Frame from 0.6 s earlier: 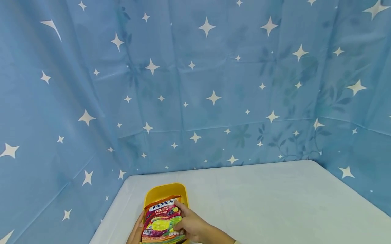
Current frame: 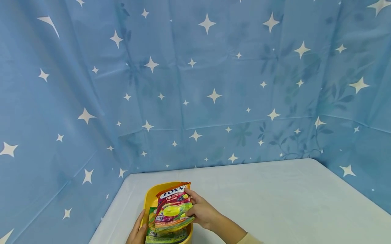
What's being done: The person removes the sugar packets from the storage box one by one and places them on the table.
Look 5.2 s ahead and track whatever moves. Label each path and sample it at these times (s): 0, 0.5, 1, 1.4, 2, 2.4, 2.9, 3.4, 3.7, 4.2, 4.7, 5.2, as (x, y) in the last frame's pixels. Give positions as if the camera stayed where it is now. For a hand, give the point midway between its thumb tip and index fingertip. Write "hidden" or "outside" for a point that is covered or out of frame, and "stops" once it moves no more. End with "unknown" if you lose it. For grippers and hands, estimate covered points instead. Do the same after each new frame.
red Fox's Fruits candy packet: (173, 206) (194, 198) (207, 196) (210, 197) (211, 202) (211, 203) (214, 205) stops
right hand: (187, 202) (207, 193) (219, 193) (223, 194) (223, 197) (224, 199) (227, 202) (230, 201) (229, 198) (209, 192) (185, 197) (179, 204)

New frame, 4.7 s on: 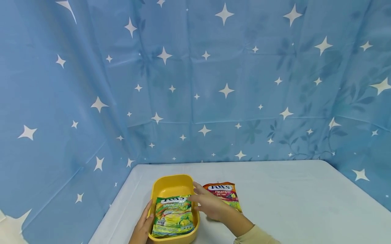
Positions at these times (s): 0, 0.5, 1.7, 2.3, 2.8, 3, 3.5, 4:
green Fox's Spring Tea candy packet: (173, 216) (172, 216) (171, 213) (174, 212) (174, 210) (176, 207) (177, 206) (182, 202)
right hand: (193, 191) (187, 197) (183, 207) (186, 205) (188, 204) (190, 202) (192, 200) (196, 196)

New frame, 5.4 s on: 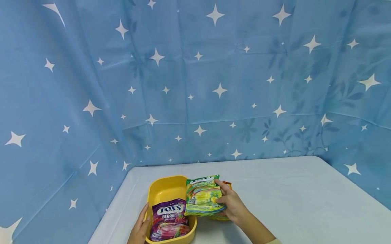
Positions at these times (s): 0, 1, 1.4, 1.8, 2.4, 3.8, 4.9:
green Fox's Spring Tea candy packet: (205, 196) (229, 191) (242, 189) (251, 190) (256, 195) (261, 201) (261, 201)
right hand: (218, 190) (244, 187) (255, 186) (264, 187) (268, 191) (272, 189) (186, 195)

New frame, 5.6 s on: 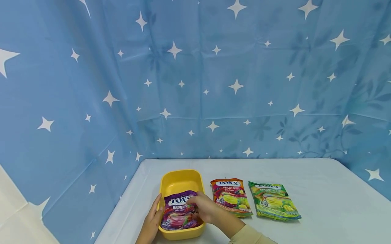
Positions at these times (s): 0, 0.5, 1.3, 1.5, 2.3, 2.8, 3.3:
purple Fox's Berries candy packet: (180, 211) (179, 209) (182, 205) (187, 205) (244, 230) (255, 241) (257, 241)
right hand: (194, 199) (187, 203) (195, 199) (200, 200) (261, 230) (271, 236) (274, 240)

